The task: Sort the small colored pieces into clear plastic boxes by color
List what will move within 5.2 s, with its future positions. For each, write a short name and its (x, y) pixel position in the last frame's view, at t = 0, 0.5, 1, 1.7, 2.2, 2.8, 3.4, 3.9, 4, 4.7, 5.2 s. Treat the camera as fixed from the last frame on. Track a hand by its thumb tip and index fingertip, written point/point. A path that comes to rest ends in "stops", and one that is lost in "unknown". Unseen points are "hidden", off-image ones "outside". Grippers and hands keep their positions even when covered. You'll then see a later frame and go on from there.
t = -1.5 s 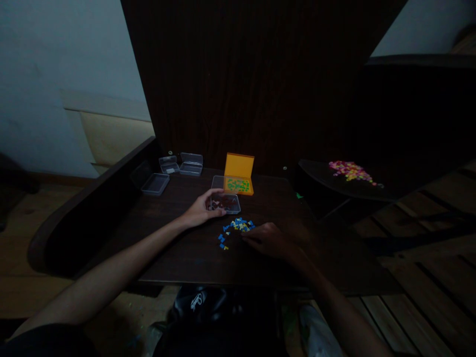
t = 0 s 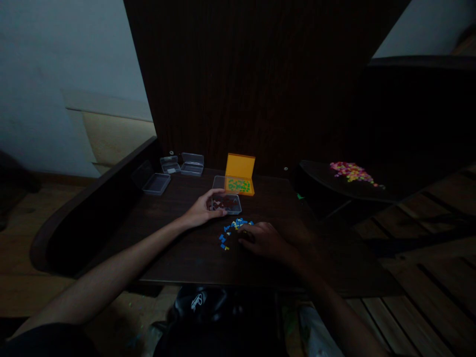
right hand: (242, 242)/(240, 234) (239, 241)/(236, 241) (240, 242)/(237, 237) (240, 241)/(235, 241) (240, 241)/(237, 242) (243, 223)/(242, 223) (231, 214)/(229, 215) (238, 215)/(234, 216) (238, 216)/(234, 217) (248, 231)/(246, 231) (246, 240)/(243, 241)

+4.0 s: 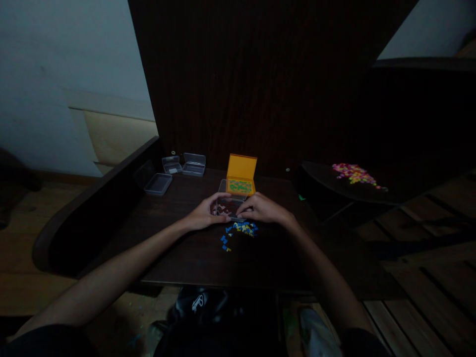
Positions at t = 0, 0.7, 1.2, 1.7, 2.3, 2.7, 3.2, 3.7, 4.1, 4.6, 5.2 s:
right hand: (240, 217)/(236, 218) (250, 233)/(248, 232) (248, 242)/(244, 243) (245, 215)/(244, 214) (244, 215)/(240, 217) (244, 213)/(241, 215) (236, 237)/(231, 234) (234, 239)/(228, 241) (238, 244)/(234, 242) (238, 240)/(235, 243) (238, 242)/(231, 244)

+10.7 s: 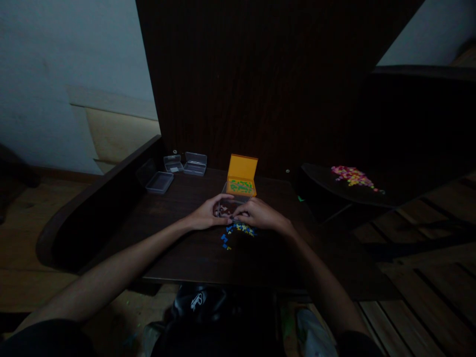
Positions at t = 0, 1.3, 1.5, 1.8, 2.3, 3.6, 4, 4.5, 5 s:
right hand: (236, 219)/(233, 220) (238, 242)/(233, 240) (238, 241)/(234, 241) (238, 225)/(236, 224) (230, 221)/(224, 221) (234, 248)/(227, 247) (232, 247)/(228, 248) (238, 220)/(233, 220) (236, 218)/(232, 220)

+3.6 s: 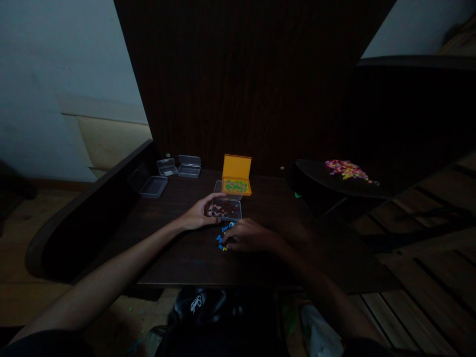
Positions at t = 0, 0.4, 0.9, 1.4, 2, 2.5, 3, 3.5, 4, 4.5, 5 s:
right hand: (230, 248)/(224, 247) (228, 247)/(224, 249) (232, 219)/(228, 220) (231, 218)/(227, 220) (231, 220)/(226, 221) (236, 222)/(227, 221) (221, 254)/(218, 245) (232, 239)/(227, 234) (229, 239)/(226, 236) (227, 237)/(227, 233) (236, 219)/(233, 219)

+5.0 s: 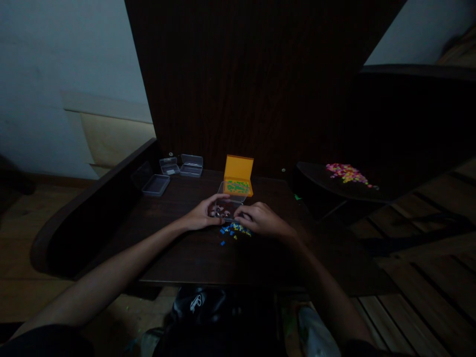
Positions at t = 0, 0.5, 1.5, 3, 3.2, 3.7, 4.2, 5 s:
right hand: (237, 220)/(235, 219) (233, 218)/(232, 220) (225, 236)/(221, 239) (229, 213)/(223, 211) (230, 214)/(222, 212) (234, 213)/(224, 213) (236, 211)/(229, 209) (222, 248)/(218, 247)

